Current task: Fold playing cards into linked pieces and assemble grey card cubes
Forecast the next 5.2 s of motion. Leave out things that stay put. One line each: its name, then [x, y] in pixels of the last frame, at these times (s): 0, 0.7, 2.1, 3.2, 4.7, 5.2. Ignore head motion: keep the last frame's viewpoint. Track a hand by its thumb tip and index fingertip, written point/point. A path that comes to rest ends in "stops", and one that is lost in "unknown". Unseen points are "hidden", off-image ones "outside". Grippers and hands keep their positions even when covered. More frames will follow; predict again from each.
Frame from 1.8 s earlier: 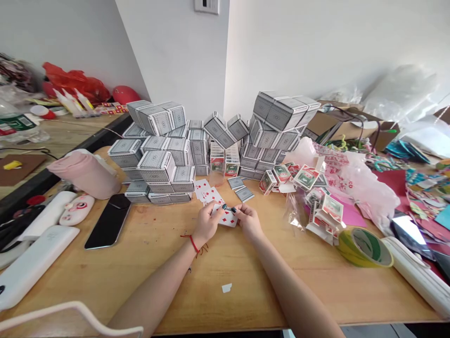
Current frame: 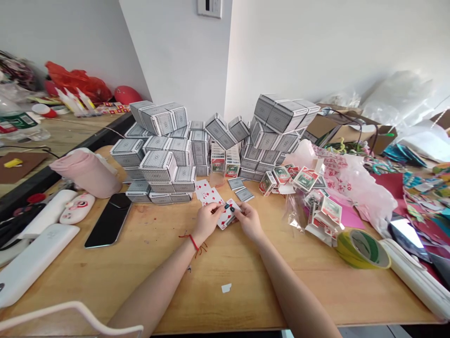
left hand: [224, 207]/[226, 210] [222, 208]/[226, 207] [223, 209]/[223, 212] [221, 207]/[224, 193] [221, 207]/[223, 204] [219, 209]/[222, 208]

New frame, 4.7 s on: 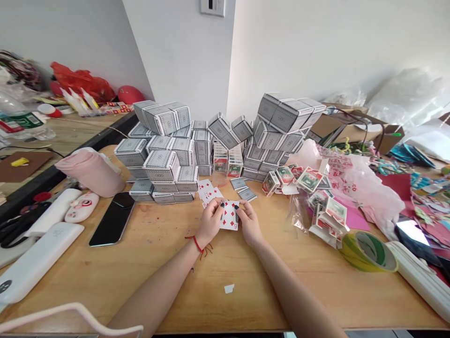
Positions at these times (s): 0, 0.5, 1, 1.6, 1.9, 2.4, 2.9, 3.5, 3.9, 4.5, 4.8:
left hand: [223, 207]/[226, 204] [221, 209]/[225, 208] [224, 206]/[224, 213] [223, 206]/[222, 210] [226, 210]/[227, 213] [231, 213]/[232, 213] [228, 210]/[231, 212] [228, 208]/[230, 215] [226, 205]/[226, 204] [226, 208]/[232, 205] [222, 205]/[227, 201]
right hand: [236, 208]/[236, 204] [235, 210]/[234, 209] [235, 213]/[235, 212] [232, 217]/[230, 209] [231, 216]/[224, 218] [229, 216]/[224, 221] [228, 218]/[223, 223] [229, 219]/[224, 226] [236, 208]/[233, 210] [234, 212]/[235, 214] [232, 211]/[231, 210]

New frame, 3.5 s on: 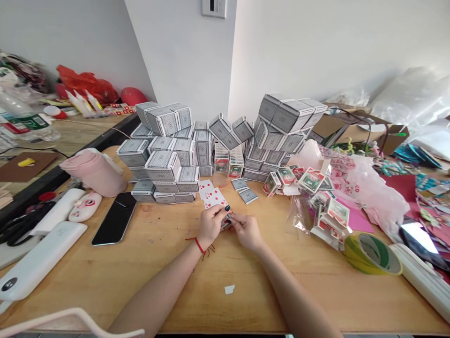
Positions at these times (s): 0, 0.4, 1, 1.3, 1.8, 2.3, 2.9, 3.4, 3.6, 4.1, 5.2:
folded grey-backed playing card pair: [227, 221] [232, 207] [232, 219] [228, 216] [227, 216] [227, 216] [224, 220] [227, 222] stops
left hand: [228, 208]/[230, 215] [226, 205]/[226, 205] [227, 209]/[233, 205] [223, 205]/[228, 201] [219, 210]/[219, 216] [221, 210]/[226, 207] [220, 210]/[222, 213] [225, 212]/[225, 205] [227, 212]/[227, 207] [229, 210]/[227, 215] [229, 209]/[223, 218]
right hand: [230, 219]/[225, 227] [237, 209]/[234, 210] [235, 212]/[235, 214] [233, 212]/[232, 210] [232, 211]/[233, 212] [233, 212]/[232, 208] [234, 214]/[230, 213] [232, 214]/[229, 218] [233, 212]/[231, 217] [234, 214]/[229, 218] [233, 213]/[234, 221]

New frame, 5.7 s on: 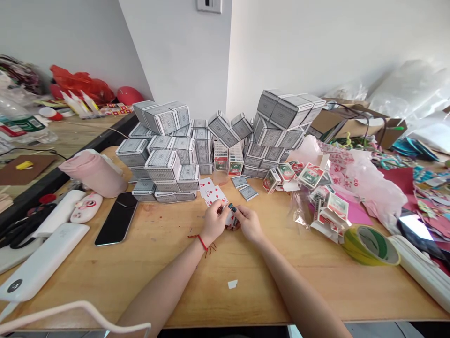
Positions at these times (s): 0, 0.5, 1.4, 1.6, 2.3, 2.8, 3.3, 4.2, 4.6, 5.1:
folded grey-backed playing card pair: [231, 217] [229, 217] [231, 208] [228, 207] [231, 212] [232, 208] [235, 202] [237, 206] stops
left hand: [230, 207]/[226, 214] [228, 205]/[224, 214] [228, 207]/[228, 198] [223, 204]/[223, 197] [225, 206]/[233, 197] [221, 203]/[224, 198] [225, 204]/[223, 202] [235, 217]/[235, 198] stops
right hand: [232, 208]/[232, 217] [233, 207]/[232, 217] [234, 207]/[230, 204] [234, 206]/[231, 203] [237, 205]/[232, 206] [242, 199]/[235, 203] [246, 198]/[243, 201] [243, 200]/[244, 194] [240, 202]/[240, 197] [239, 202]/[238, 199]

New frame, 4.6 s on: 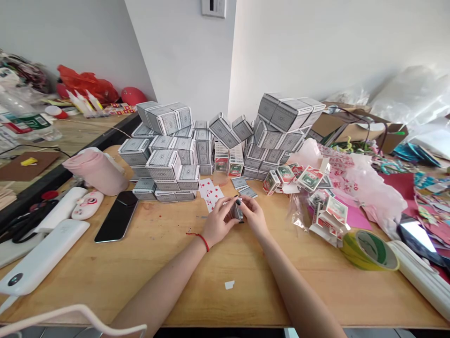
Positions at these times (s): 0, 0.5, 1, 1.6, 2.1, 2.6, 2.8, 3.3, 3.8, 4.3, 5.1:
left hand: [236, 219]/[237, 199] [237, 219]/[236, 199] [237, 221]/[238, 201] [236, 223]/[239, 201] [231, 211]/[234, 199] [233, 212]/[238, 206] [232, 211]/[235, 202] [233, 219]/[234, 198] [233, 221]/[234, 199] [225, 215]/[232, 198] [225, 214]/[232, 199]
right hand: [239, 203]/[240, 198] [239, 203]/[237, 200] [238, 205]/[238, 204] [238, 207]/[236, 204] [236, 209]/[246, 197] [230, 217]/[237, 200] [231, 214]/[241, 198] [237, 210]/[240, 195] [236, 214]/[238, 192] [237, 205]/[231, 211] [237, 206]/[236, 220]

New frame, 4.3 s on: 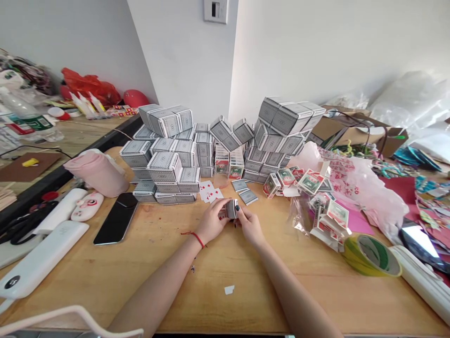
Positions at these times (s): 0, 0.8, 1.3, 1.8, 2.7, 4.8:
folded grey-backed playing card pair: [232, 209] [232, 211] [231, 209] [231, 210] [233, 219] [238, 208]
left hand: [226, 218]/[233, 200] [225, 217]/[232, 202] [223, 215]/[230, 199] [222, 216]/[231, 200] [232, 212]/[228, 222] [227, 194]/[225, 158]
right hand: [237, 208]/[232, 213] [237, 209]/[236, 223] [232, 218]/[228, 206] [232, 220]/[229, 205] [238, 208]/[236, 220] [244, 202]/[244, 211]

